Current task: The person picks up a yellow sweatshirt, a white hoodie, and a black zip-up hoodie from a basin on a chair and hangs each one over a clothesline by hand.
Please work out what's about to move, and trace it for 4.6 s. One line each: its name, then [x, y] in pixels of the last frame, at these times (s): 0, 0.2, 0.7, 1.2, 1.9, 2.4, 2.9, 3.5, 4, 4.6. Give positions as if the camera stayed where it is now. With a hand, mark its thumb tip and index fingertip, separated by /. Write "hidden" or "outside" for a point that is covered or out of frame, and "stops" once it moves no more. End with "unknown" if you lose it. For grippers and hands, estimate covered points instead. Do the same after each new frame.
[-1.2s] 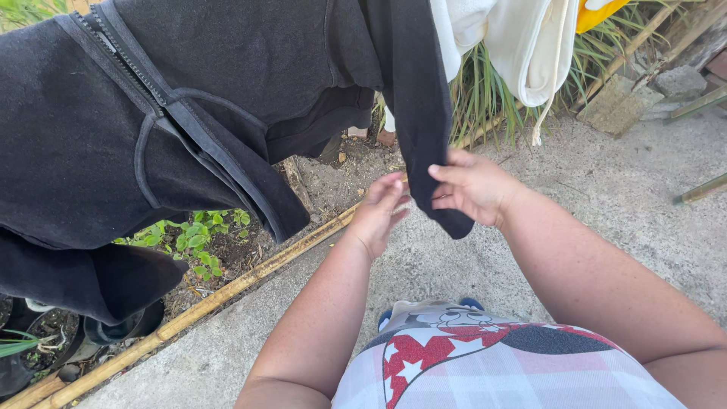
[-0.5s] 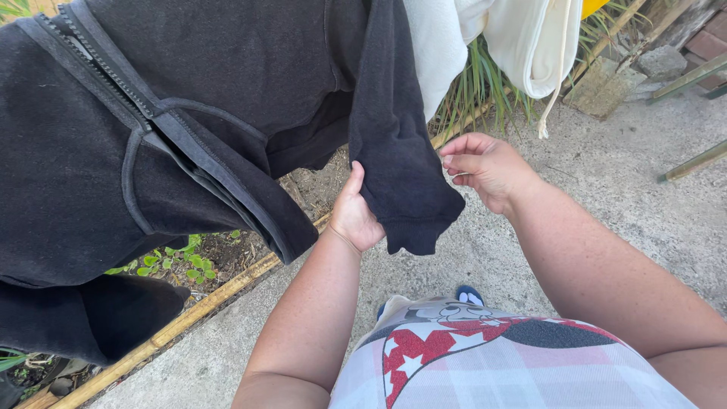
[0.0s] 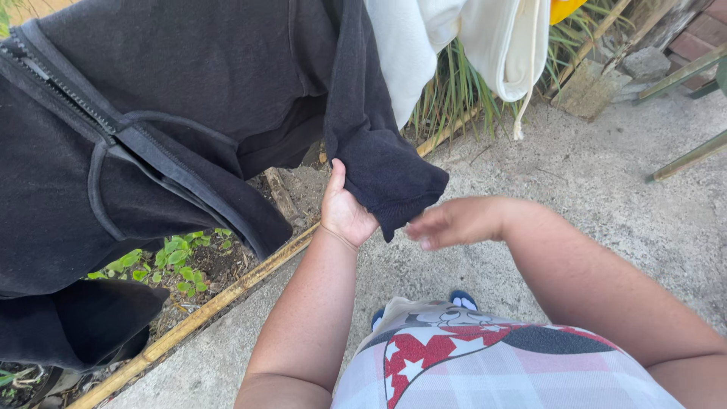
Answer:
black zip-up hoodie: [170, 131] [168, 126] [176, 139] [176, 141] [168, 142] [175, 147] [174, 139] [177, 135] [174, 141] [170, 139]
left hand: [333, 157]/[380, 149] [340, 163]/[386, 161] [373, 147]/[373, 123] [337, 90]/[355, 85] [342, 92]/[371, 91] [339, 95]/[368, 90] [354, 90]/[395, 90] [352, 90]/[385, 88] [363, 101]/[368, 82] [354, 78]/[357, 58]
right hand: [427, 241]/[409, 226] [451, 198]/[448, 192] [376, 166]/[369, 117] [389, 140]/[388, 135] [384, 81]/[389, 80] [465, 110]/[468, 110] [418, 90]/[425, 74] [449, 76]/[451, 78] [440, 121]/[451, 123] [361, 59]/[355, 30]

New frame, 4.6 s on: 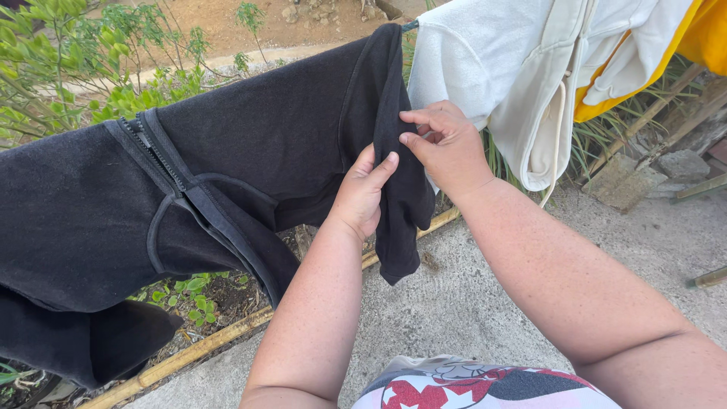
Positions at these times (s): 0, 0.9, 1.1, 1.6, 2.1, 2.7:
black zip-up hoodie: [225, 180] [226, 185] [232, 176] [238, 164] stops
left hand: [396, 155]/[400, 138] [416, 172]/[409, 143] [447, 193]/[439, 156] [440, 209]/[450, 200] [481, 207]/[487, 206] [637, 222]/[642, 224]
right hand: [404, 140]/[402, 117] [465, 211]/[461, 215] [463, 201]/[464, 204] [475, 214]/[480, 214] [546, 232]/[547, 238] outside/[724, 274]

